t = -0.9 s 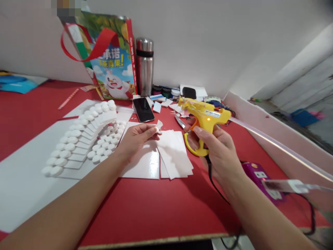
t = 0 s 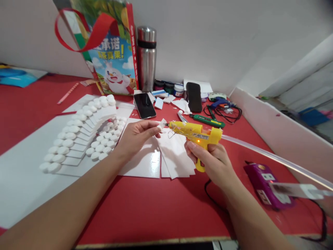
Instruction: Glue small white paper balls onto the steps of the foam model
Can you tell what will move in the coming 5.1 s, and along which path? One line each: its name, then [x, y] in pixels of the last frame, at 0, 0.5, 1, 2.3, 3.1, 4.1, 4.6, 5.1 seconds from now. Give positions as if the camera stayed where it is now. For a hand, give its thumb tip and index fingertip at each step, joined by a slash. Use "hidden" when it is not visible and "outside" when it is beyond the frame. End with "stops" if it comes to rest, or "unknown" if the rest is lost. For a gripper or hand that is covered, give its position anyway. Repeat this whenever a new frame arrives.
yellow hot glue gun: [199, 136] [197, 138] [199, 137] [200, 137] [236, 138] [232, 140] stops
small white paper ball: [161, 126] [163, 126] [162, 126] [161, 125] [165, 130] [170, 134] [170, 139] [171, 140]
left hand: [163, 128]/[162, 126] [162, 128]/[162, 127] [163, 128]/[163, 128] [161, 127]/[161, 127] [166, 131]/[165, 133] [170, 138]/[169, 139] [171, 141]/[170, 142] [172, 143]/[170, 143]
right hand: [188, 142]/[192, 156] [186, 145]/[192, 158] [188, 144]/[194, 159] [189, 143]/[198, 160] [225, 137]/[223, 142] [189, 139]/[187, 136] [174, 135]/[174, 136] [176, 137]/[175, 139]

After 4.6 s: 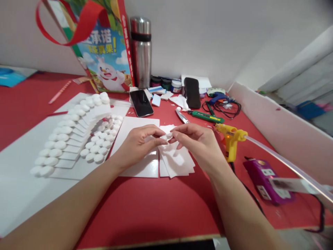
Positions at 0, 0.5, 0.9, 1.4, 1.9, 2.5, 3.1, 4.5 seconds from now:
right hand: [172, 133]/[172, 134] [175, 135]/[173, 136] [176, 136]/[171, 137] [175, 137]/[171, 141] [174, 137]/[169, 141] [173, 137]/[168, 143] [173, 137]/[168, 143] [177, 142]/[163, 135]

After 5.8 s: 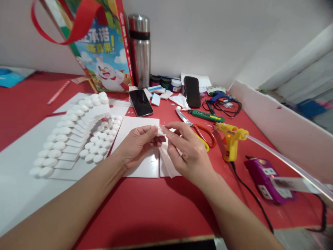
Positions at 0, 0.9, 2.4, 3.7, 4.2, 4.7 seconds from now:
left hand: [161, 127]/[162, 135] [163, 128]/[164, 136] [161, 126]/[163, 138] [163, 131]/[162, 138] [165, 133]/[162, 136] [168, 134]/[167, 136]
right hand: [172, 141]/[158, 131] [175, 141]/[158, 129] [170, 146]/[156, 131] [170, 140]/[159, 133] [164, 142]/[162, 134] [166, 137]/[166, 134]

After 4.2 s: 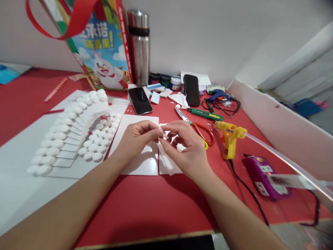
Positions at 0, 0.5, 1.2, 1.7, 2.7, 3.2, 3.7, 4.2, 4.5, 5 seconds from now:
yellow hot glue gun: [230, 135] [230, 135] [230, 135] [230, 135] [230, 135] [230, 135] [230, 135] [230, 135] [230, 135] [238, 135]
left hand: [164, 130]/[161, 134] [168, 132]/[167, 134] [163, 128]/[165, 125] [162, 127]/[163, 125] [163, 132]/[163, 128] [167, 136]/[170, 130] [169, 136]/[167, 130] [169, 135]/[165, 128] [169, 137]/[166, 129] [165, 132]/[161, 124]
right hand: [163, 140]/[161, 132] [165, 135]/[166, 132] [169, 133]/[170, 122] [170, 136]/[160, 127] [169, 132]/[169, 128] [171, 133]/[170, 133] [180, 125]/[182, 124] [218, 143]/[225, 170] [233, 151]/[237, 147] [224, 136]/[227, 143]

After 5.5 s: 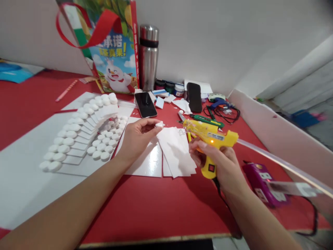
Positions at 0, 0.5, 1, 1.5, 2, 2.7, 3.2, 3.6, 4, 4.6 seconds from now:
yellow hot glue gun: [211, 140] [197, 143] stops
small white paper ball: [160, 125] [164, 129] stops
left hand: [164, 128]/[160, 123] [167, 132]/[165, 126] [168, 132]/[165, 127] [168, 133]/[166, 127] [169, 132]/[165, 126] [169, 131]/[165, 127] [169, 132]/[165, 128] stops
right hand: [198, 141]/[194, 148] [187, 148]/[185, 155] [187, 149]/[184, 154] [187, 149]/[185, 155] [187, 148]/[187, 156] [187, 149]/[187, 158] [187, 148]/[188, 158] [187, 148]/[189, 159] stops

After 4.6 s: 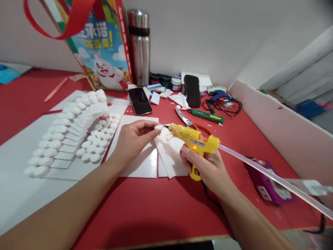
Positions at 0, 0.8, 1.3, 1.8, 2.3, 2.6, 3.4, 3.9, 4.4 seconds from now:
yellow hot glue gun: [195, 142] [199, 142] [235, 137] [232, 136] stops
right hand: [183, 147]/[186, 159] [186, 148]/[185, 157] [221, 134]/[221, 142] [220, 138]/[225, 146] [221, 149]/[229, 149] [203, 157]/[198, 147] [166, 128]/[164, 130] stops

